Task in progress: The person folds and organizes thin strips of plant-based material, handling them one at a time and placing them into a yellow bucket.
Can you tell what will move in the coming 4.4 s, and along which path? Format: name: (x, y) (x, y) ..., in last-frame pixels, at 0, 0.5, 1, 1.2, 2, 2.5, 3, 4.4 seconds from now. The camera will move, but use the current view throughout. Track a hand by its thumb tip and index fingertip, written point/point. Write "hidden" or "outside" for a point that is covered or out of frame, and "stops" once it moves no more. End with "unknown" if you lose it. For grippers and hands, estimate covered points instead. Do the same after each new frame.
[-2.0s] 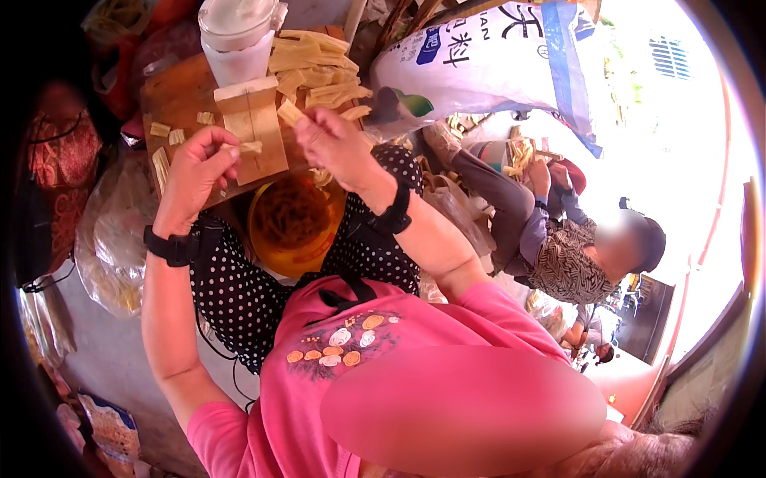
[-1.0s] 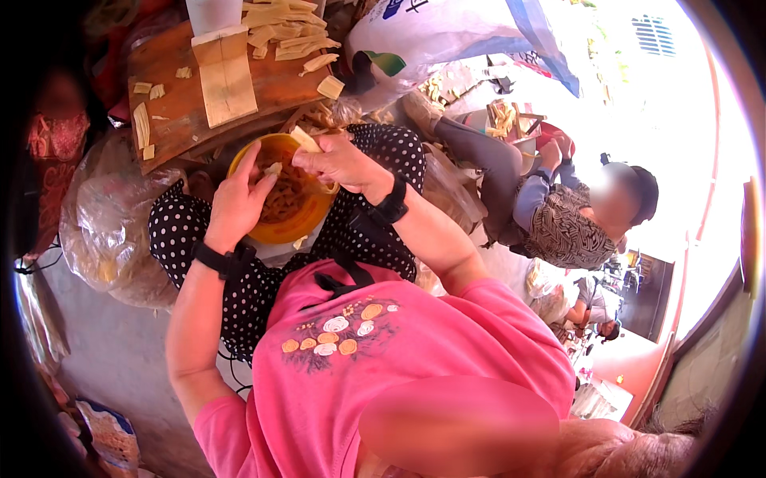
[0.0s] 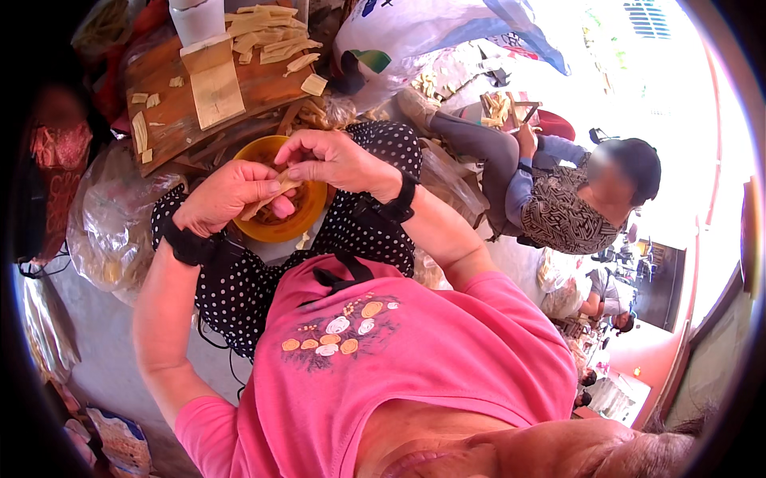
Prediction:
long pale yellow strip: (278, 188) (283, 161) (274, 148) (273, 147) (283, 159) (281, 162) (280, 154) (243, 138)
left hand: (277, 185)/(287, 192) (277, 177)/(288, 161) (266, 163)/(274, 145) (262, 158)/(266, 142) (275, 163)/(280, 152) (272, 164)/(272, 159) (252, 162)/(257, 151) (228, 147)/(231, 148)
right hand: (292, 169)/(283, 163) (283, 170)/(283, 195) (285, 144)/(275, 144) (288, 148)/(279, 144) (286, 166)/(291, 160) (288, 162)/(284, 161) (301, 160)/(306, 159) (256, 145)/(262, 147)

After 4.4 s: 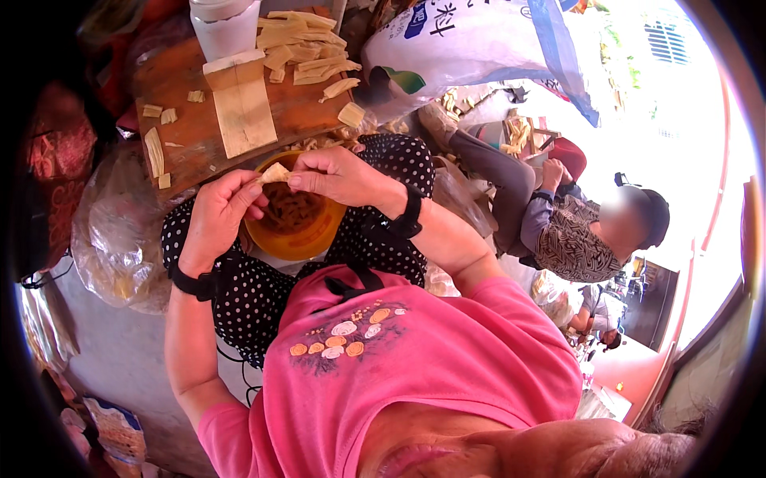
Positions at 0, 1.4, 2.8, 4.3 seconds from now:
long pale yellow strip: (276, 173) (269, 165) (266, 98) (310, 229)
left hand: (260, 184)/(262, 183) (246, 171)/(249, 163) (211, 112)/(218, 109) (301, 247)/(315, 244)
right hand: (292, 185)/(295, 183) (284, 172)/(281, 158) (282, 96)/(283, 103) (324, 223)/(317, 224)

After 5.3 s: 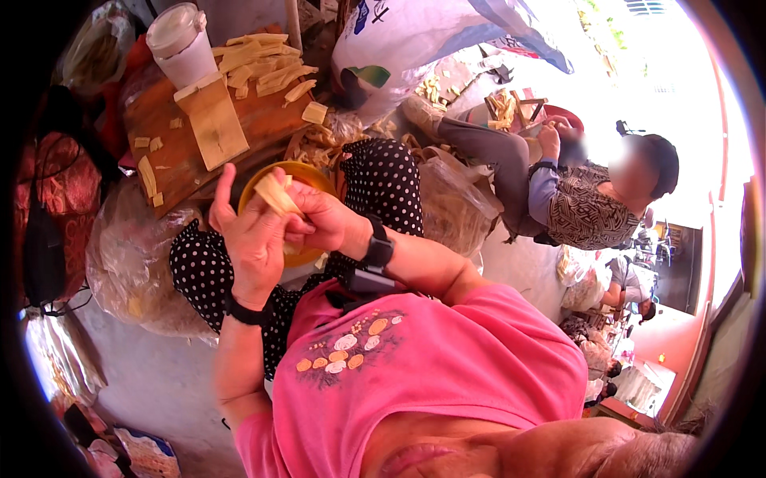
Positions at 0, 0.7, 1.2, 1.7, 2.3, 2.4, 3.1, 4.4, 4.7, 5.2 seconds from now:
long pale yellow strip: (276, 195) (294, 197) (276, 195) (270, 192) (279, 201) (278, 200) (255, 187) (250, 108) (232, 126) (232, 144)
knotted pale yellow piece: hidden hidden hidden hidden hidden hidden hidden hidden (212, 150) (215, 177)
left hand: (280, 209)/(288, 189) (290, 206)/(294, 193) (247, 207)/(235, 209) (254, 198)/(258, 180) (275, 208)/(276, 192) (276, 206)/(277, 190) (252, 194)/(251, 173) (196, 134)/(199, 133) (202, 138)/(217, 137) (200, 173)/(218, 160)
right hand: (284, 192)/(277, 198) (307, 200)/(307, 194) (303, 183)/(307, 189) (287, 195)/(292, 187) (292, 201)/(297, 198) (292, 201)/(298, 199) (280, 181)/(282, 181) (254, 106)/(254, 107) (234, 129)/(238, 138) (240, 158)/(245, 154)

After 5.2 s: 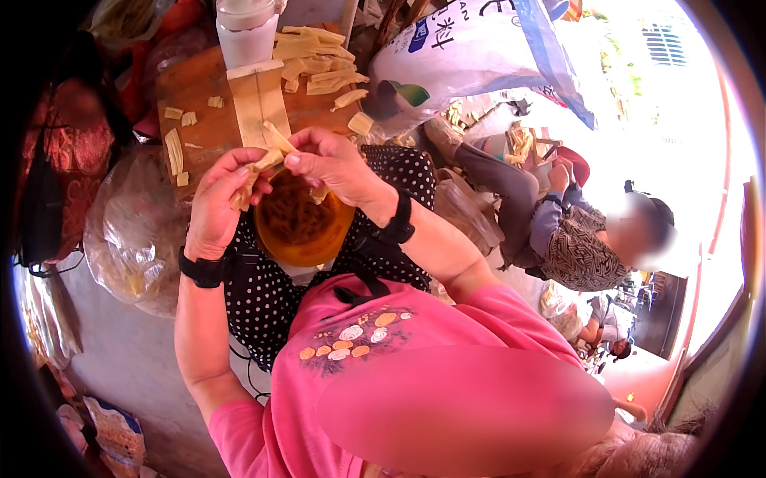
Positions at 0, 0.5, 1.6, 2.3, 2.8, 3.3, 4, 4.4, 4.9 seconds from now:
long pale yellow strip: (281, 140) (308, 164) (296, 249) (380, 324) (360, 330) (337, 282) (314, 250) (322, 223) (327, 216)
knotted pale yellow piece: (257, 170) (299, 210) hidden hidden hidden hidden hidden hidden hidden
left hand: (242, 163)/(263, 153) (278, 205)/(276, 183) (235, 273)/(223, 250) (340, 335)/(363, 315) (332, 338)/(338, 312) (329, 307)/(336, 300) (314, 279)/(323, 259) (324, 246)/(340, 229) (327, 236)/(340, 220)
right hand: (289, 157)/(290, 152) (317, 181)/(314, 176) (316, 250)/(309, 241) (403, 311)/(404, 319) (349, 322)/(366, 320) (352, 272)/(344, 270) (340, 234)/(335, 226) (353, 215)/(342, 234) (341, 202)/(333, 213)

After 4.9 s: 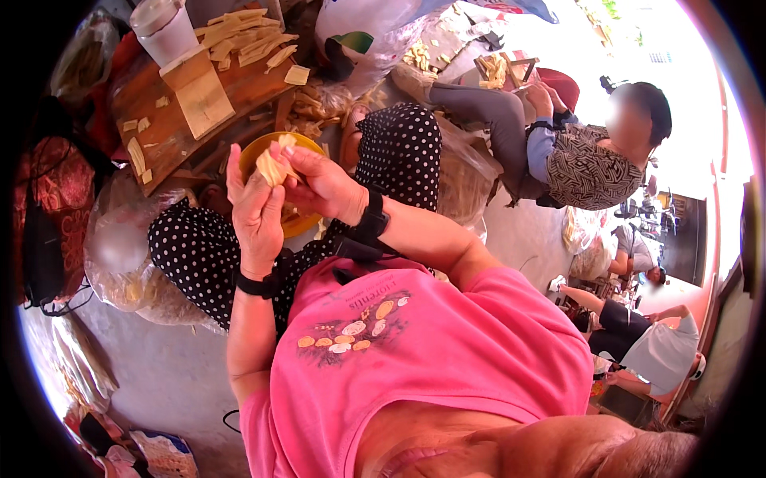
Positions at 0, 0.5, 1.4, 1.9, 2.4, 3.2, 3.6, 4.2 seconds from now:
long pale yellow strip: (273, 166) (273, 164) (275, 161) (260, 156) (251, 151) (237, 143) (228, 118) (201, 85)
left hand: (275, 184)/(283, 164) (271, 175)/(268, 156) (275, 171)/(274, 162) (237, 181)/(239, 154) (244, 161)/(247, 145) (234, 151)/(238, 133) (203, 128)/(211, 122) (176, 100)/(182, 96)
right hand: (289, 151)/(281, 163) (293, 161)/(290, 166) (288, 158)/(288, 151) (280, 151)/(275, 144) (268, 154)/(273, 141) (255, 139)/(264, 144) (240, 115)/(243, 118) (219, 77)/(218, 77)

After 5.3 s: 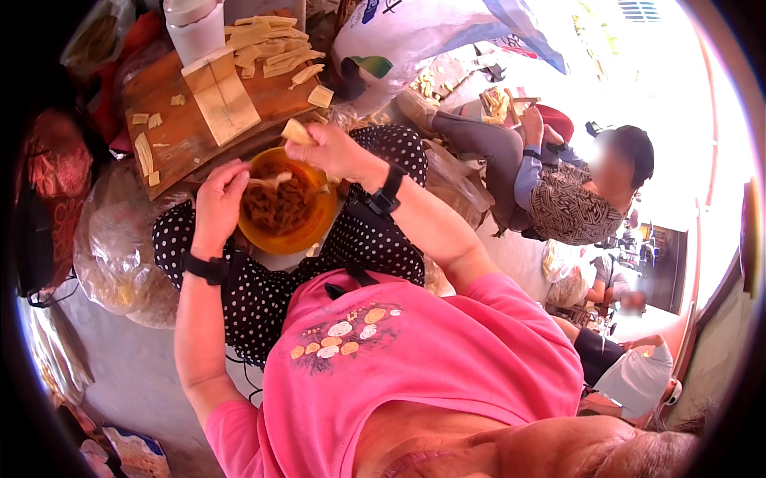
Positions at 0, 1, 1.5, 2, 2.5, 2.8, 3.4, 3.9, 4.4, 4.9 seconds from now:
long pale yellow strip: (297, 133) (306, 191) (297, 170) (297, 160) (298, 166) (309, 174) (307, 168) (311, 164) (296, 168) (286, 171)
left hand: (246, 171)/(246, 156) (297, 194)/(301, 201) (295, 184)/(308, 171) (298, 179)/(306, 159) (297, 177)/(296, 170) (308, 184)/(311, 171) (304, 177)/(305, 166) (298, 169)/(296, 165) (277, 172)/(279, 160) (278, 180)/(285, 180)
right hand: (289, 152)/(294, 153) (312, 174)/(309, 175) (304, 171)/(303, 204) (305, 155)/(293, 154) (310, 167)/(312, 166) (310, 177)/(315, 175) (312, 172)/(307, 180) (306, 163)/(301, 169) (315, 167)/(310, 164) (298, 166)/(291, 159)

